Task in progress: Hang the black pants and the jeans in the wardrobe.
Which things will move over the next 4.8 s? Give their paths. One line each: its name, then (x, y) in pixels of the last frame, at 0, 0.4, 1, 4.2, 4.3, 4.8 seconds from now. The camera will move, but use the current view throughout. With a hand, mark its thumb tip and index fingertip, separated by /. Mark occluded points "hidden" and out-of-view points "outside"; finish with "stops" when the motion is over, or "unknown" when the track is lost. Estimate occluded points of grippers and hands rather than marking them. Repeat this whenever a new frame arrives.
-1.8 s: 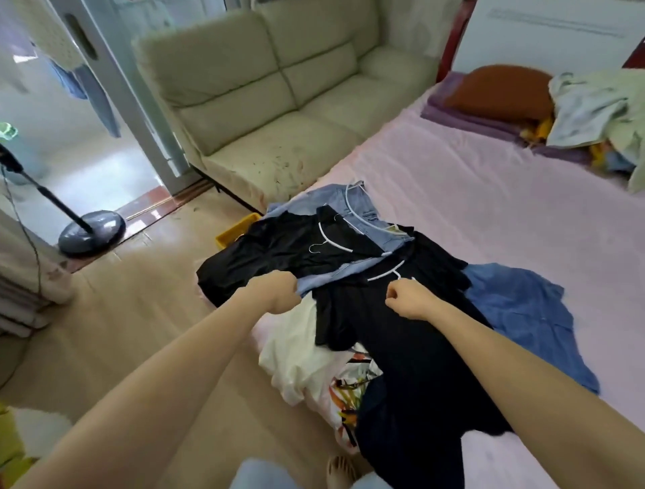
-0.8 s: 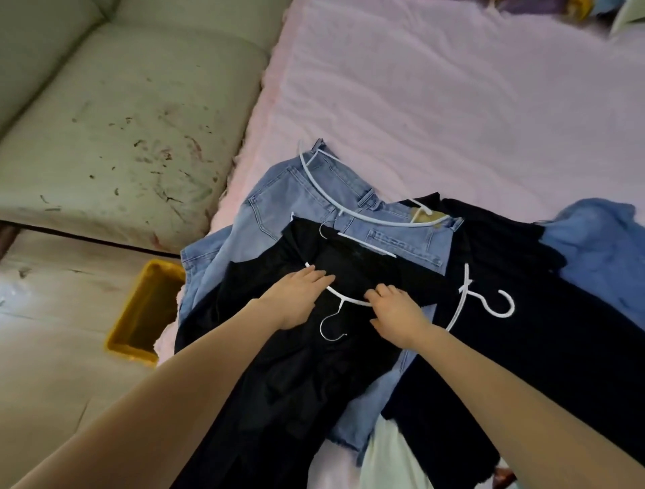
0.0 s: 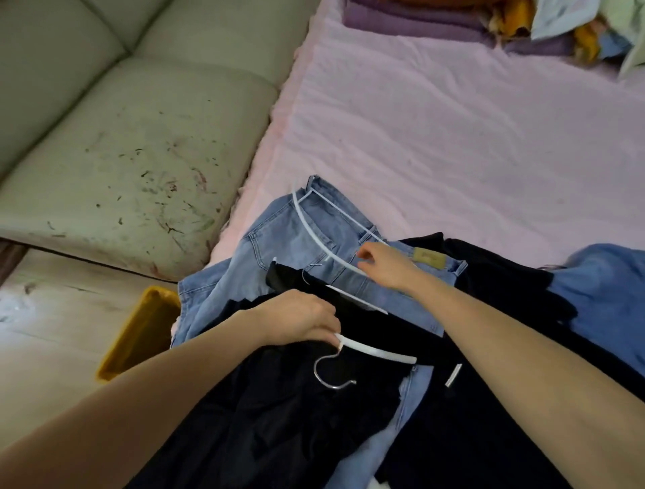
black sleeveless garment on hanger: (282, 393) (284, 397) (280, 400) (294, 268) (298, 274) (375, 284)
light blue jeans on hanger: (302, 247) (291, 246) (355, 278) (368, 310) (372, 312) (393, 339)
left hand: (343, 338)/(336, 335) (345, 334)/(338, 333) (358, 308)/(346, 299) (314, 193)/(321, 193) (316, 201)/(323, 199) (417, 211)/(408, 207)
right hand: (359, 262)/(360, 260) (336, 252)/(337, 264) (379, 197)/(367, 203) (371, 175)/(365, 172) (376, 178)/(373, 178) (430, 178)/(429, 180)

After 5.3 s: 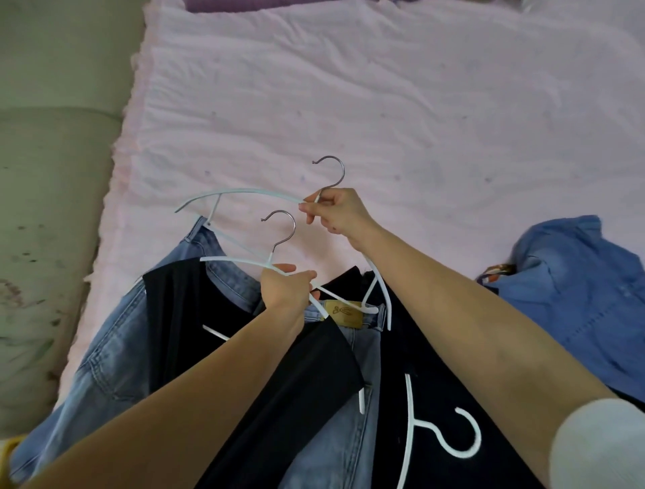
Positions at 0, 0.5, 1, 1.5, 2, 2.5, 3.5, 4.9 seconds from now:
black sleeveless garment on hanger: (277, 398) (287, 399) (297, 387) (294, 395) (284, 399) (269, 398) (261, 402) (302, 409)
light blue jeans on hanger: (333, 429) (338, 438) (347, 437) (162, 335) (144, 348) (129, 367) (113, 384) (134, 362)
left hand: (315, 274)/(296, 268) (326, 276)/(308, 268) (337, 243)/(338, 246) (351, 256)/(348, 252) (358, 261)/(351, 258) (353, 250)/(348, 250) (338, 242)/(336, 240) (352, 243)/(347, 238)
right hand: (304, 208)/(309, 213) (325, 221)/(328, 222) (369, 280)/(353, 252) (377, 314)/(393, 329) (385, 318)/(393, 327) (405, 320)/(399, 316) (391, 336)/(389, 318) (415, 316)/(403, 317)

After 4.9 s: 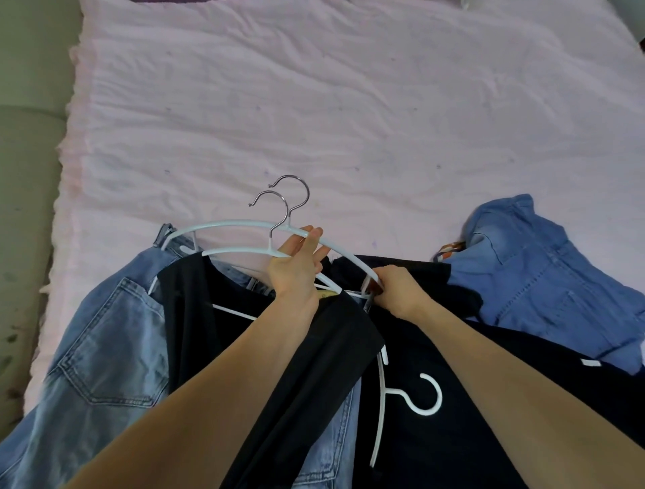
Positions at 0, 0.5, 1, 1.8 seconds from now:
black sleeveless garment on hanger: (282, 388) (276, 393) (156, 388) (166, 356)
light blue jeans on hanger: (111, 363) (103, 366) (284, 372) (281, 349)
left hand: (319, 232)/(313, 228) (310, 227)/(306, 223) (175, 254)/(174, 242) (163, 239)/(174, 240)
right hand: (381, 295)/(370, 297) (343, 273)/(340, 262) (269, 208)/(281, 219) (284, 197)/(300, 212)

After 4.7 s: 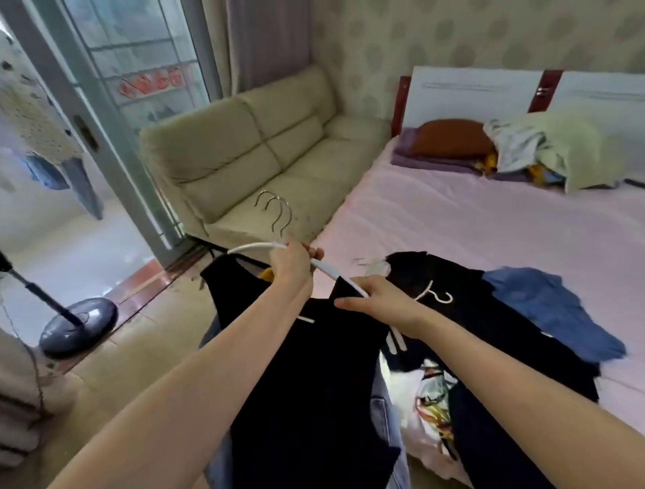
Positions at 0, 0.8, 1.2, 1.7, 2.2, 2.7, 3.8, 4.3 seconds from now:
black sleeveless garment on hanger: (302, 388) (380, 317) (396, 297) (398, 298) (414, 336) outside hidden hidden
light blue jeans on hanger: (383, 429) (424, 349) (428, 314) (433, 316) (346, 299) (642, 318) hidden hidden
black pants on white plastic hanger: (484, 353) (484, 353) (490, 331) (476, 319) (516, 340) outside hidden hidden
left hand: (296, 249)/(299, 245) (383, 252)/(385, 251) (388, 249)/(392, 248) (389, 251)/(393, 249) (428, 258)/(431, 254) outside unknown
right hand: (334, 302)/(353, 311) (438, 292)/(435, 298) (424, 291)/(422, 298) (444, 254)/(440, 254) (516, 250)/(507, 249) outside unknown

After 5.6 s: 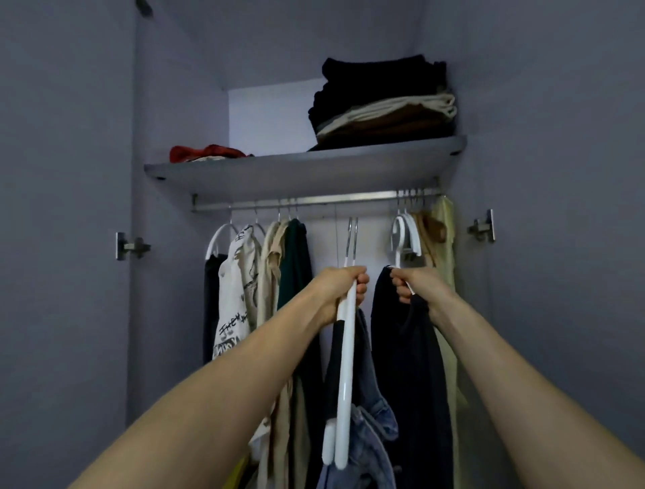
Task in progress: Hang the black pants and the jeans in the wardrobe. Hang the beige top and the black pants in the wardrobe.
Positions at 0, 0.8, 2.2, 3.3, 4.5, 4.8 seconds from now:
black sleeveless garment on hanger: (333, 388) (331, 274) (320, 270) hidden hidden hidden
light blue jeans on hanger: (363, 434) (351, 282) (336, 282) hidden hidden hidden
black pants on white plastic hanger: (411, 388) (371, 272) (359, 271) hidden hidden hidden
left hand: (365, 269)/(363, 275) (345, 213)/(348, 215) (336, 203)/(334, 204) unknown
right hand: (391, 274)/(392, 276) (365, 216)/(362, 220) (354, 219)/(351, 222) unknown

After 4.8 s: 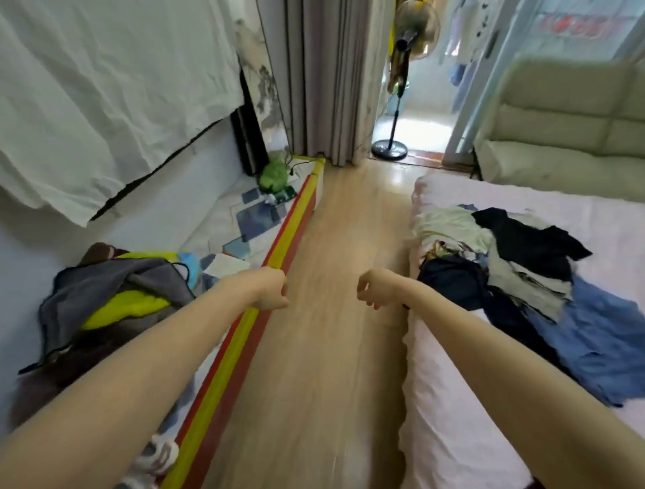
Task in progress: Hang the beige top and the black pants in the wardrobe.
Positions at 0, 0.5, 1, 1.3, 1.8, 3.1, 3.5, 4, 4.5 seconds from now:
black short-sleeved top on hanger: (529, 244) (529, 244) (529, 244) (529, 244) (529, 244) (545, 219) (541, 207) (521, 246) (525, 260)
beige trousers on hanger: (524, 285) (524, 285) (524, 285) (524, 285) (524, 285) (538, 258) (520, 276) (521, 314) (514, 327)
cream top on hanger: (453, 229) (453, 229) (453, 229) (453, 229) (453, 229) (453, 229) (453, 229) (453, 229) (477, 240)
left hand: (291, 301)/(283, 295) (383, 188)/(382, 188) (472, 169)/(472, 173) (496, 164)/(495, 168) (511, 191)/(510, 195) (576, 172)/(571, 171) (571, 163)/(558, 168) (515, 209)/(514, 205) (521, 221)/(522, 219)
right hand: (360, 293)/(362, 296) (448, 232)/(450, 236) (517, 207)/(514, 211) (532, 187)/(528, 192) (531, 203)/(530, 209) (597, 180)/(595, 178) (589, 164)/(598, 167) (571, 212)/(566, 209) (557, 224)/(553, 224)

